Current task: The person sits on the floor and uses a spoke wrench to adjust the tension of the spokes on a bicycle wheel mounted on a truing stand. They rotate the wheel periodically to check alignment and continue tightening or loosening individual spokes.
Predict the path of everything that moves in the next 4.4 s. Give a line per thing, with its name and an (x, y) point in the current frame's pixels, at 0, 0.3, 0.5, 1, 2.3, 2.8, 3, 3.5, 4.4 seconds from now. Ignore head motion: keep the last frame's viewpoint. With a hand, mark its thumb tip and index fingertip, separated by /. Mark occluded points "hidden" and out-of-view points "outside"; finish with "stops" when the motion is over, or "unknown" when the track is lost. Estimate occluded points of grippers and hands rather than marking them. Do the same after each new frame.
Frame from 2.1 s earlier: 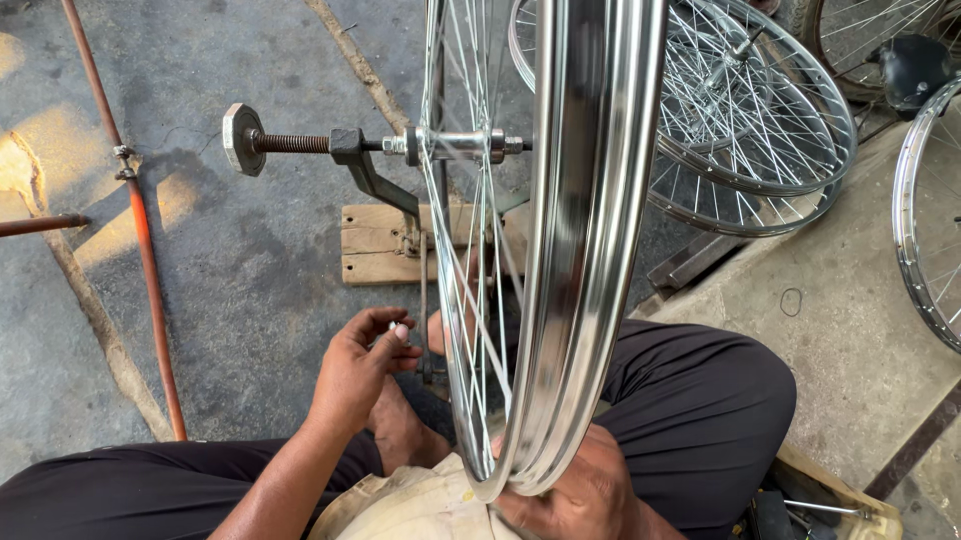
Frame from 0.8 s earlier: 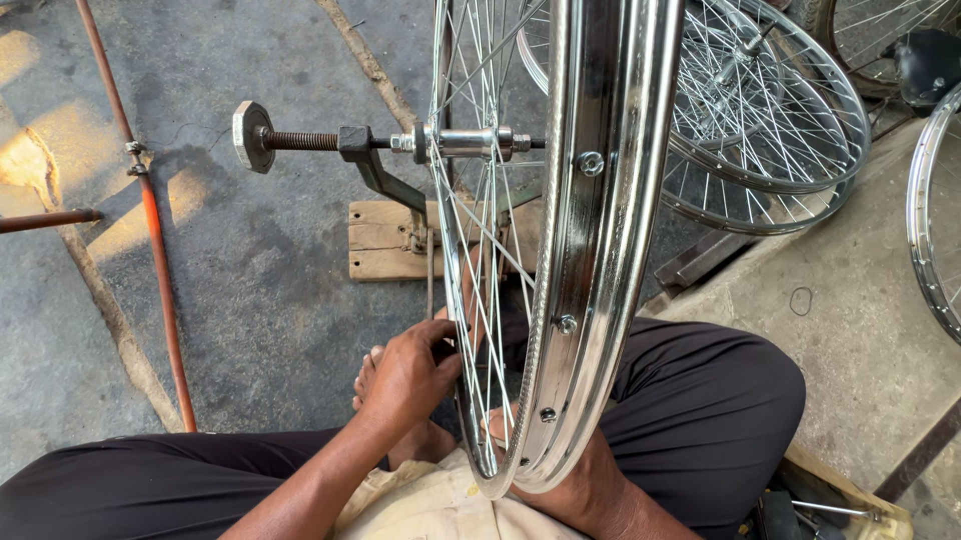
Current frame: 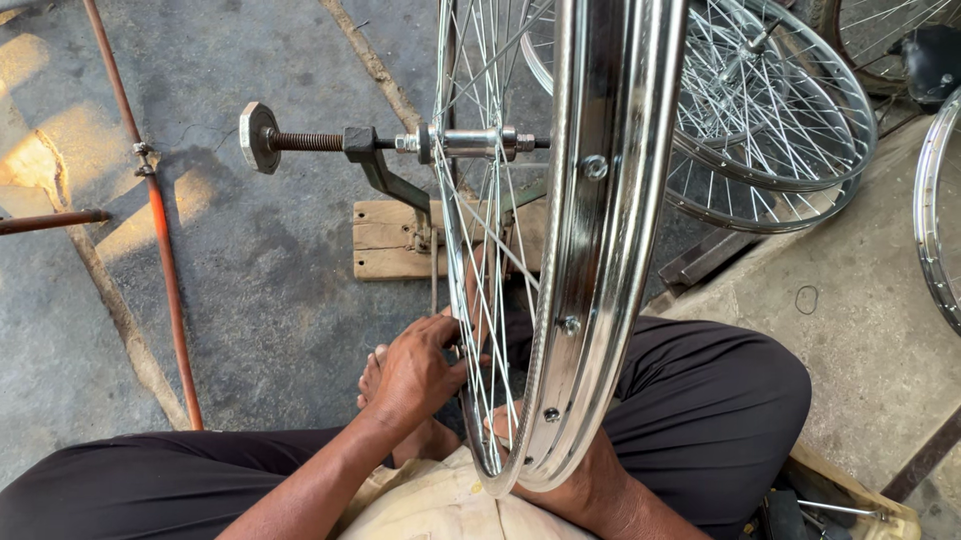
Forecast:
small round metal spoke wrench: (455, 349) (455, 350) (454, 343) (451, 324) (466, 367) (464, 349) (465, 351) (463, 363) (465, 368)
left hand: (479, 362)/(460, 340) (468, 359)/(463, 333) (463, 350)/(473, 332) (455, 333)/(457, 315) (472, 384)/(468, 382) (475, 359)/(463, 342) (475, 364)/(457, 345) (483, 377)/(487, 362) (465, 379)/(474, 375)
right hand: (493, 472)/(496, 426) (493, 460)/(491, 428) (492, 461)/(494, 431) (496, 457)/(493, 427) (492, 475)/(496, 431) (495, 450)/(491, 414) (494, 457)/(497, 421) (491, 481)/(502, 434) (497, 464)/(508, 419)

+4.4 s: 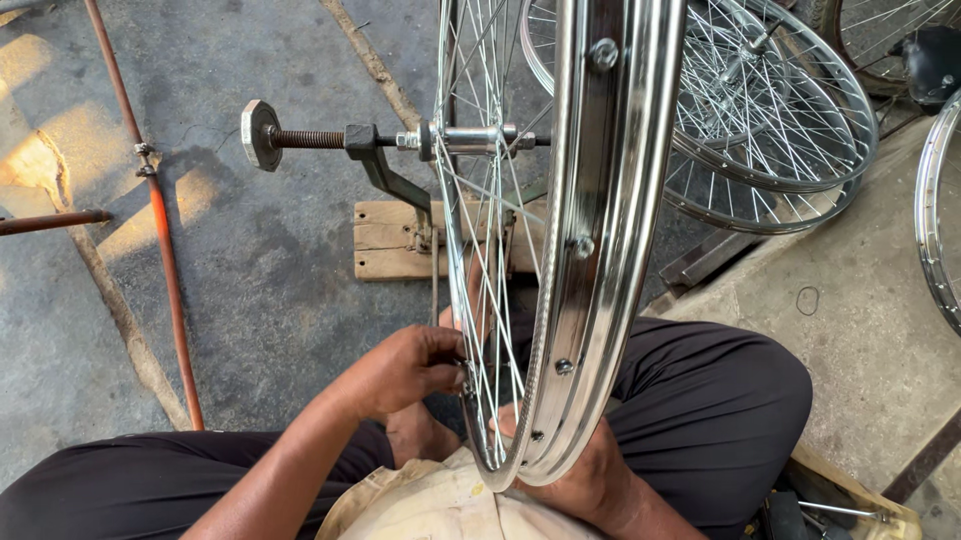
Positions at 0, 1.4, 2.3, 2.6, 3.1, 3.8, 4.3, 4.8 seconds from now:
small round metal spoke wrench: (466, 369) (394, 324) (405, 332) (407, 334) (403, 331) (417, 335) (419, 337) (443, 348)
left hand: (466, 380)/(475, 375) (389, 324)/(394, 308) (402, 331)/(406, 316) (405, 333)/(409, 317) (405, 332)/(409, 312) (415, 335)/(415, 315) (413, 338)/(415, 316) (440, 349)/(441, 327)
right hand: (498, 465)/(509, 420) (520, 498)/(534, 457) (499, 486)/(517, 441) (504, 487)/(518, 452) (501, 463)/(509, 416) (496, 465)/(497, 419) (495, 489)/(511, 442) (495, 476)/(506, 427)

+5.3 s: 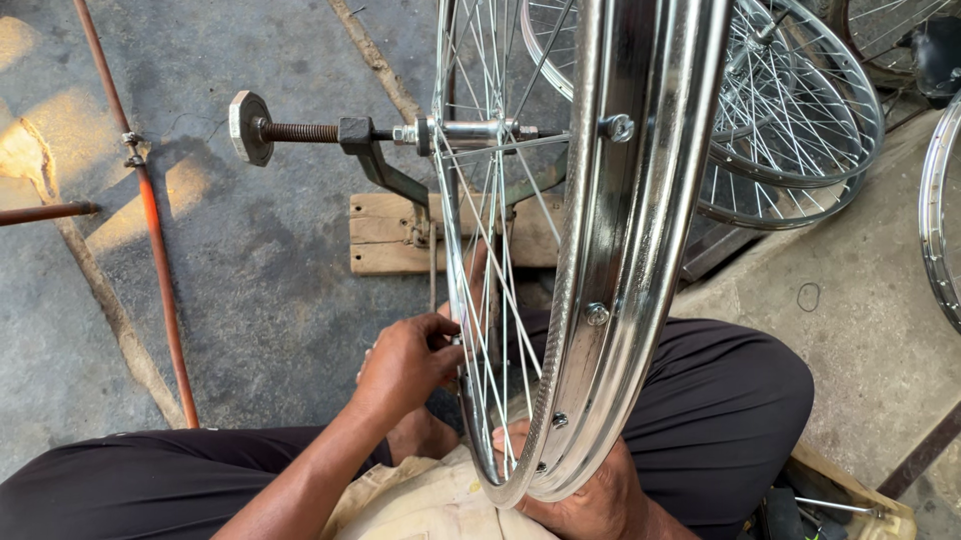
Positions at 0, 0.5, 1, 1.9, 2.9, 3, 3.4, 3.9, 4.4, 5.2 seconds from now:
small round metal spoke wrench: (455, 341) (461, 350) (462, 358) hidden (470, 379) (466, 367) (467, 365) (468, 363) (457, 349) hidden
left hand: (459, 350)/(454, 332) (459, 363)/(464, 337) (460, 366)/(475, 357) (454, 327)/(455, 306) (472, 395)/(489, 382) (473, 386)/(481, 372) (477, 350)/(419, 342) (475, 370)/(491, 338) (477, 374)/(479, 358) (485, 367)/(466, 347)
right hand: (495, 489)/(506, 440) (496, 486)/(508, 449) (493, 453)/(498, 409) (502, 483)/(512, 460) (502, 491)/(509, 451) (493, 475)/(498, 438) (497, 457)/(496, 419) (490, 476)/(496, 430) (497, 462)/(496, 417) (498, 462)/(500, 428)

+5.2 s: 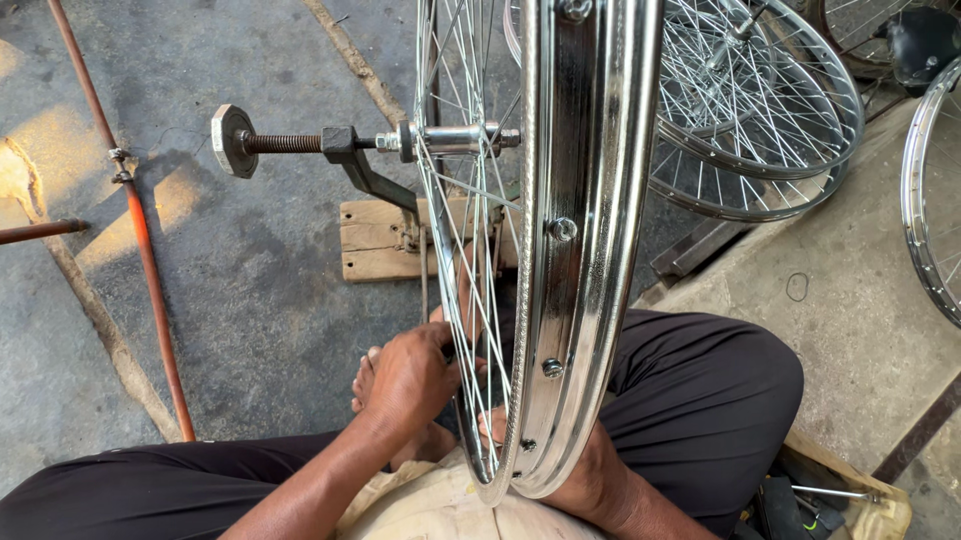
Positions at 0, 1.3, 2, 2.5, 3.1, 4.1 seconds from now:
chrome spoked bicycle wheel: (495, 159) (504, 158) (504, 157) (493, 155) (494, 143) (483, 132)
small round metal spoke wrench: hidden (453, 341) (453, 344) (397, 331) hidden hidden
left hand: (480, 369)/(461, 350) (456, 350)/(444, 331) (451, 353)/(453, 334) (405, 287)/(409, 301) (397, 157)/(400, 154) (389, 158)/(395, 152)
right hand: (496, 463)/(497, 429) (495, 448)/(486, 414) (490, 451)/(490, 415) (557, 327)/(555, 317) (523, 158)/(519, 149) outside

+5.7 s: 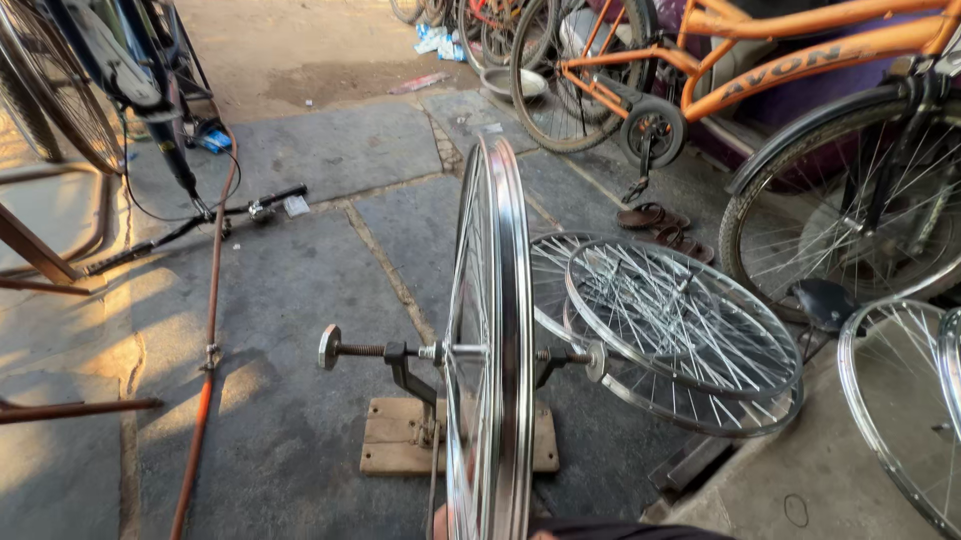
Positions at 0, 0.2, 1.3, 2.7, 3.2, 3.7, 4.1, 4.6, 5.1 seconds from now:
chrome spoked bicycle wheel: (488, 348) (488, 348) (488, 348) (488, 348) (488, 348) (488, 348) (488, 348) (495, 366) (496, 365)
right hand: (511, 510)/(507, 514) outside outside outside outside outside outside outside outside

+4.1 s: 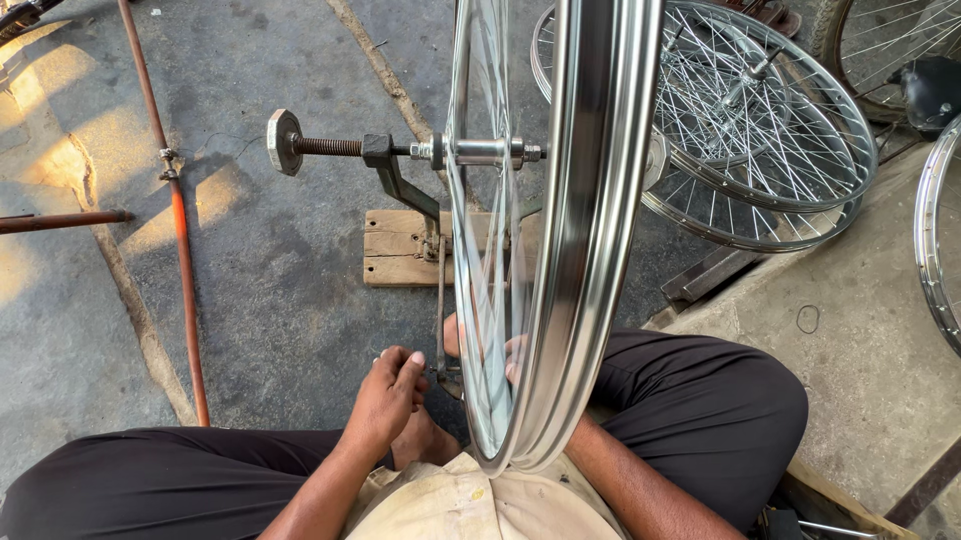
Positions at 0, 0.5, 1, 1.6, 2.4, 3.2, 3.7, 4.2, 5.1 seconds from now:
small round metal spoke wrench: hidden hidden hidden hidden (493, 347) (476, 353) (474, 362) (468, 368) hidden
left hand: (421, 357)/(422, 372) (465, 444)/(464, 414) stops
right hand: (501, 348)/(482, 347) (498, 343)/(479, 343) (526, 353)/(506, 352) (528, 350)/(507, 350) (493, 344)/(491, 336) (467, 368)/(472, 347) (479, 379)/(472, 353) (482, 370)/(477, 362) (457, 377)/(477, 380)

